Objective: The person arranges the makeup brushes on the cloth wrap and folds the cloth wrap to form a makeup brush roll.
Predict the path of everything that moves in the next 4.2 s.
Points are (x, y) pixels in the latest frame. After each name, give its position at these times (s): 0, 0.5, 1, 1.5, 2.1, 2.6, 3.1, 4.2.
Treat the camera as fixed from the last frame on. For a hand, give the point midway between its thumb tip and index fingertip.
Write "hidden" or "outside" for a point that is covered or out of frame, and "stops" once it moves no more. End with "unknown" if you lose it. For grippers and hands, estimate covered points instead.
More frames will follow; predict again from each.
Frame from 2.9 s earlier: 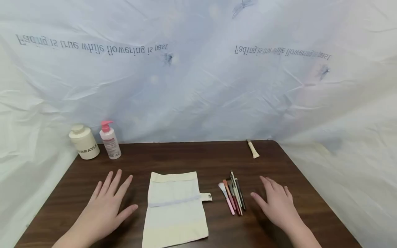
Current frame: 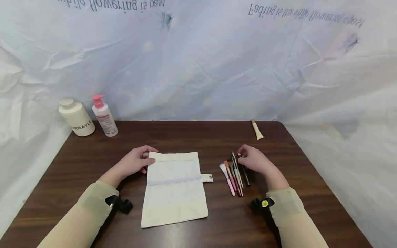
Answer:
black-handled makeup brush: (244, 171) (237, 170) (225, 167) (210, 157) (200, 158) (198, 160) (197, 164) (197, 177)
right hand: (241, 158) (233, 154) (224, 152) (211, 143) (202, 145) (198, 148) (196, 150) (193, 161)

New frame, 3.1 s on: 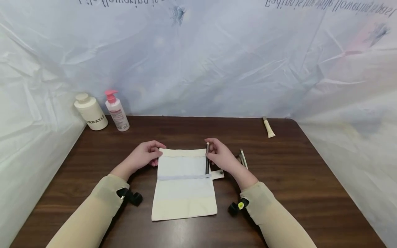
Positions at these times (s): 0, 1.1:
black-handled makeup brush: (207, 161) (207, 175)
right hand: (206, 147) (203, 158)

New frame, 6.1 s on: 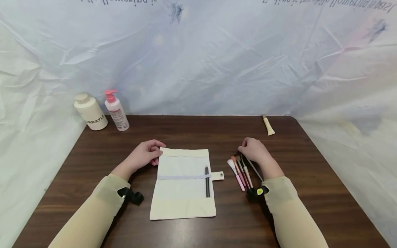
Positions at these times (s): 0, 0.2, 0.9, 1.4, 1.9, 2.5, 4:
slim white makeup brush: (252, 166) (252, 165) (237, 165) (231, 166) (230, 163) (223, 153) (223, 142)
right hand: (244, 150) (244, 147) (231, 146) (227, 147) (225, 144) (225, 136) (224, 133)

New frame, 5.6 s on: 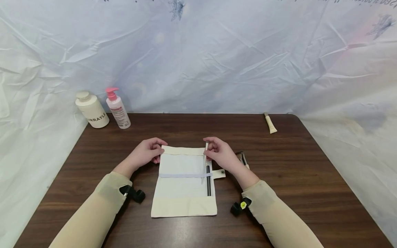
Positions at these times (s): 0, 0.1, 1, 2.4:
slim white makeup brush: (204, 161) (204, 161) (204, 167) (204, 169)
right hand: (205, 146) (204, 147) (203, 151) (202, 154)

